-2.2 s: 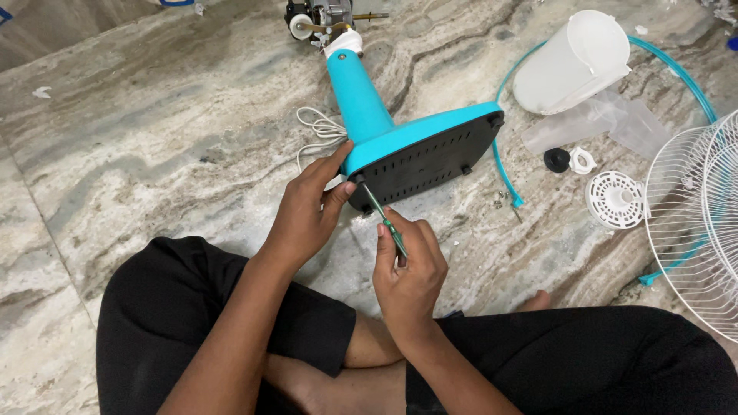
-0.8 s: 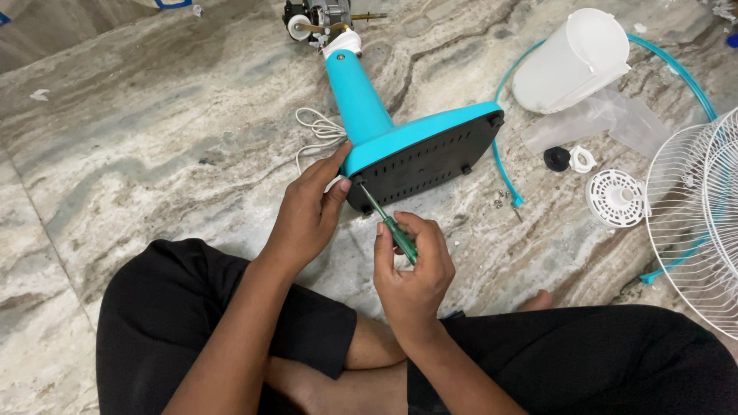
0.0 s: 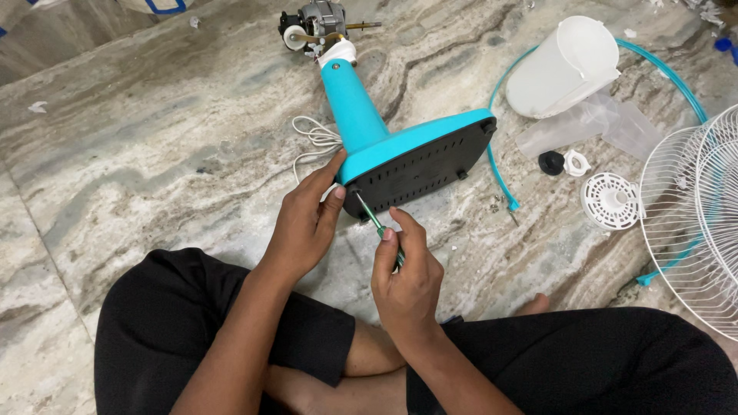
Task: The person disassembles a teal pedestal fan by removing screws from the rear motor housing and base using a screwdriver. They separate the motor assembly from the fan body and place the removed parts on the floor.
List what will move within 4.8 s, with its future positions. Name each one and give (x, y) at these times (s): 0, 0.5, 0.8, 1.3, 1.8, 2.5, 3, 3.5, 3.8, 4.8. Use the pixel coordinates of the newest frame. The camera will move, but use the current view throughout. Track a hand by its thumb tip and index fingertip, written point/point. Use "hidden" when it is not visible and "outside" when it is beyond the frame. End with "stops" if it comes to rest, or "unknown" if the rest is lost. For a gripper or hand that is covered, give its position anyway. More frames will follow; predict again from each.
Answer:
green-handled screwdriver: (381, 229) (380, 228) (382, 230) (407, 220) (406, 221) (406, 221) (405, 218) (403, 208) (385, 203) (389, 204)
left hand: (344, 188)/(344, 151) (343, 188)/(343, 150) (338, 186)/(337, 150) (356, 196)/(343, 180) (353, 195)/(348, 191) (355, 198)/(347, 188) (354, 198)/(347, 191) (354, 198)/(348, 191) (339, 202)/(349, 191) (331, 205)/(347, 188)
right hand: (388, 232)/(392, 211) (379, 241)/(375, 236) (381, 241)/(377, 239) (401, 224)/(411, 225) (401, 223)/(410, 226) (400, 225)/(409, 227) (398, 223)/(413, 202) (388, 221)/(400, 194) (352, 204)/(364, 196) (354, 201)/(361, 190)

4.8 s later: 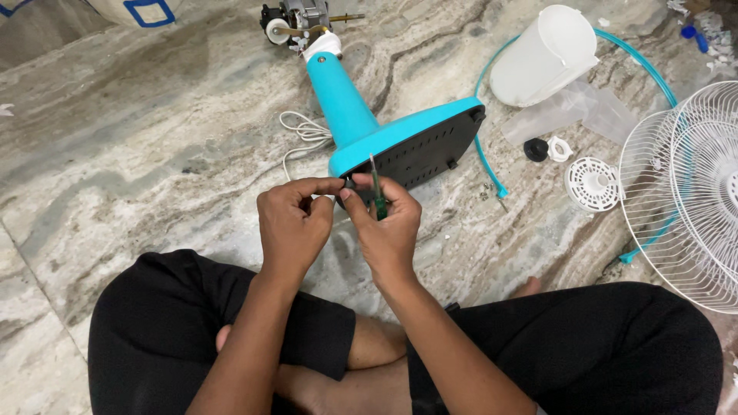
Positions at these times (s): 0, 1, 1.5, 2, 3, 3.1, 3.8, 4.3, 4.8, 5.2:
green-handled screwdriver: (378, 194) (399, 193) (445, 211) (437, 208) (436, 207) (437, 205) (438, 209) (438, 217) (438, 217) (429, 224)
small black rubber foot with screw: (348, 184) (365, 193) (411, 217) (408, 216) (405, 212) (408, 210) (392, 206) (391, 211) (393, 209) (384, 211)
left hand: (321, 197)/(336, 179) (348, 201)/(355, 194) (407, 226)/(412, 218) (405, 220)/(404, 215) (399, 212)/(406, 213) (406, 214)/(406, 214) (387, 208)/(393, 212) (391, 213)/(395, 218) (390, 215)/(394, 204) (391, 218)/(387, 204)
right hand: (343, 192)/(350, 180) (362, 203)/(373, 178) (412, 227)/(417, 216) (412, 220)/(414, 214) (409, 214)/(408, 211) (411, 211)/(411, 208) (432, 217)/(429, 204) (435, 222)/(429, 211) (436, 222)/(431, 209) (426, 229)/(422, 216)

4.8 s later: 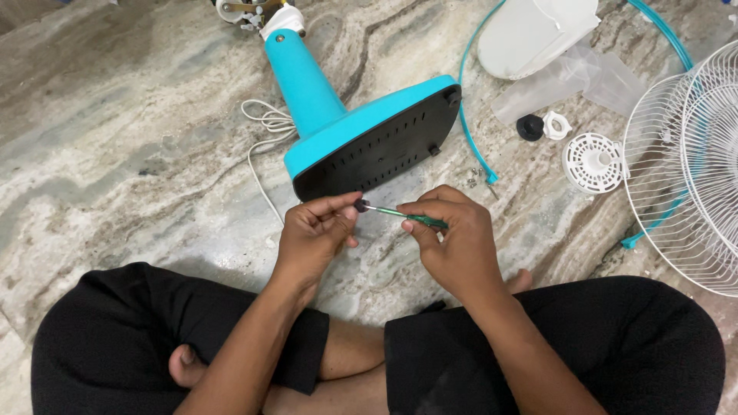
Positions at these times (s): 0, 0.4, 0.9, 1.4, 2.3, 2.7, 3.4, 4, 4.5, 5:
green-handled screwdriver: (407, 216) (395, 225) (393, 229) (388, 228) (375, 222) (380, 228) (402, 216) (400, 216) (405, 214) (410, 216)
small black rubber foot with screw: (360, 205) (350, 208) (348, 208) (349, 210) (346, 208) (343, 205) (357, 210) (372, 220) (367, 207) (363, 227)
left hand: (355, 212)/(362, 198) (357, 215)/(354, 199) (354, 214)/(348, 196) (357, 215)/(350, 200) (354, 211)/(348, 198) (349, 211)/(345, 198) (361, 215)/(356, 187) (371, 225)/(371, 216) (369, 215)/(369, 196) (365, 238)/(364, 223)
right hand: (404, 222)/(398, 207) (392, 231)/(387, 216) (387, 235)/(382, 216) (389, 237)/(379, 218) (379, 236)/(377, 223) (388, 240)/(373, 232) (388, 220)/(395, 183) (377, 224)/(380, 221) (385, 212)/(383, 196) (396, 220)/(399, 213)

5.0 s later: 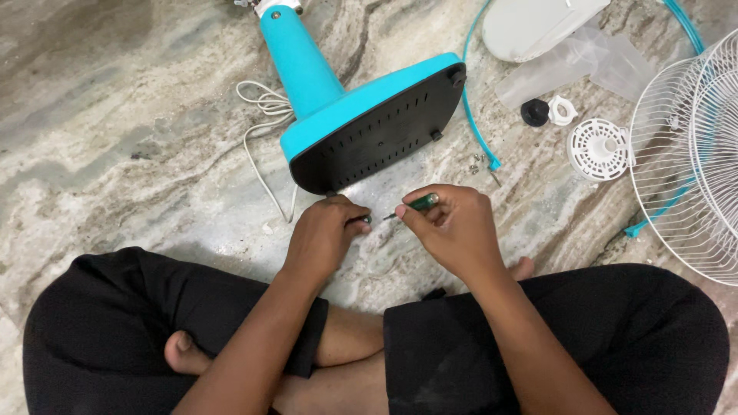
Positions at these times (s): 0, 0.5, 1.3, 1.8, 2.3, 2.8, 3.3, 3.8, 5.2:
green-handled screwdriver: (414, 206) (396, 206) (396, 206) (393, 208) (390, 211) (391, 212) (403, 203) (413, 202) (407, 210)
small black rubber foot with screw: (366, 218) (367, 216) (360, 218) (361, 218) (363, 217) (364, 218) (368, 212) (374, 207) (384, 213)
left hand: (368, 228)/(366, 213) (373, 224)/(369, 215) (367, 225)/(367, 211) (365, 225)/(366, 212) (366, 226)/(365, 212) (370, 226)/(367, 211) (374, 221)/(365, 209) (372, 208)/(380, 202) (385, 221)/(384, 212)
right hand: (400, 210)/(403, 203) (382, 210)/(386, 204) (384, 208)/(388, 205) (382, 211)/(385, 206) (383, 214)/(383, 209) (384, 217)/(384, 210) (393, 205)/(397, 205) (384, 211)/(384, 207) (396, 212)/(393, 209)

